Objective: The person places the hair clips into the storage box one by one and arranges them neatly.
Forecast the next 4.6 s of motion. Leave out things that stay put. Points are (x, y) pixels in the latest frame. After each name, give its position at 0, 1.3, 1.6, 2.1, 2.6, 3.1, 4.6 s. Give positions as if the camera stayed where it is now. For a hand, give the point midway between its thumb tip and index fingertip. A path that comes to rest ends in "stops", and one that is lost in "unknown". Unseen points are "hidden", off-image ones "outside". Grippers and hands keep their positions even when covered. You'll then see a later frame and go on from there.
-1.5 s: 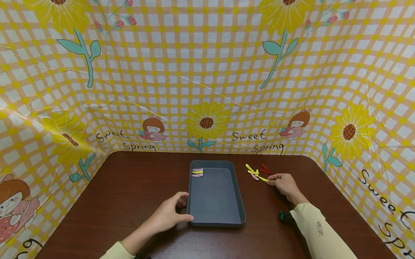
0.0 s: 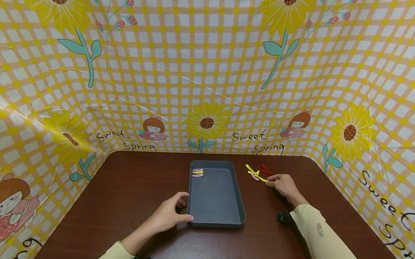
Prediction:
yellow hair clip: (263, 180) (263, 178) (260, 176) (255, 174) (250, 170) (243, 168) (222, 168)
right hand: (276, 181) (276, 178) (273, 176) (270, 174) (264, 170) (257, 167) (238, 168)

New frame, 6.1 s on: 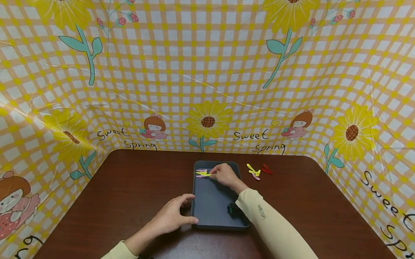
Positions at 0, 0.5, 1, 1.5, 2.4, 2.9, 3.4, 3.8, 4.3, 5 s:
right hand: (221, 174) (218, 176) (217, 178) (216, 179) (217, 178) (224, 172) (233, 166) (242, 164) (254, 164) (264, 168)

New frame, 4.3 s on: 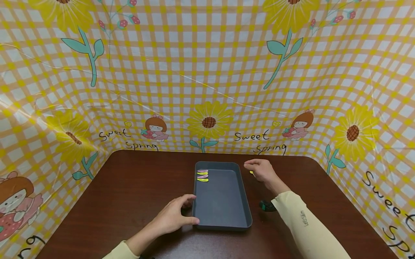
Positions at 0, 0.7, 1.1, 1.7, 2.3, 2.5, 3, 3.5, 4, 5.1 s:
right hand: (255, 164) (265, 169) (268, 172) (269, 177) (268, 179) stops

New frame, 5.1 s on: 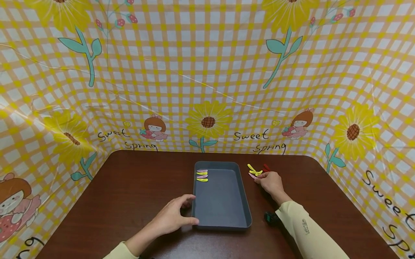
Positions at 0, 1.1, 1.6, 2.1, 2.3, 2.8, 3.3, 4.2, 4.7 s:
pink hair clip: (253, 176) (252, 177) (250, 173) (246, 169) (244, 168) (236, 167) (227, 167) (214, 172) (209, 175)
right hand: (266, 179) (266, 179) (264, 175) (261, 171) (259, 170) (251, 168) (242, 168) (230, 172) (224, 175)

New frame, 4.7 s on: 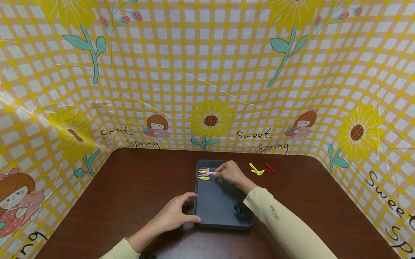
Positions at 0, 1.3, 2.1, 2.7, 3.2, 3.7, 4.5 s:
pink hair clip: (211, 173) (203, 181) stops
right hand: (226, 174) (218, 181) (218, 181) (222, 179) (231, 172) (240, 167) (259, 163)

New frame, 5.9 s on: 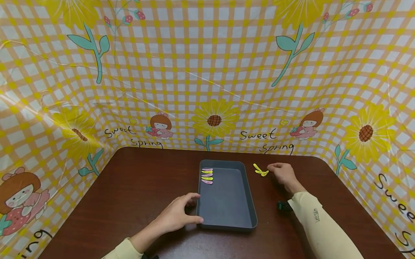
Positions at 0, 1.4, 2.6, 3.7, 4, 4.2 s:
right hand: (278, 166) (282, 167) (285, 172) (288, 175) stops

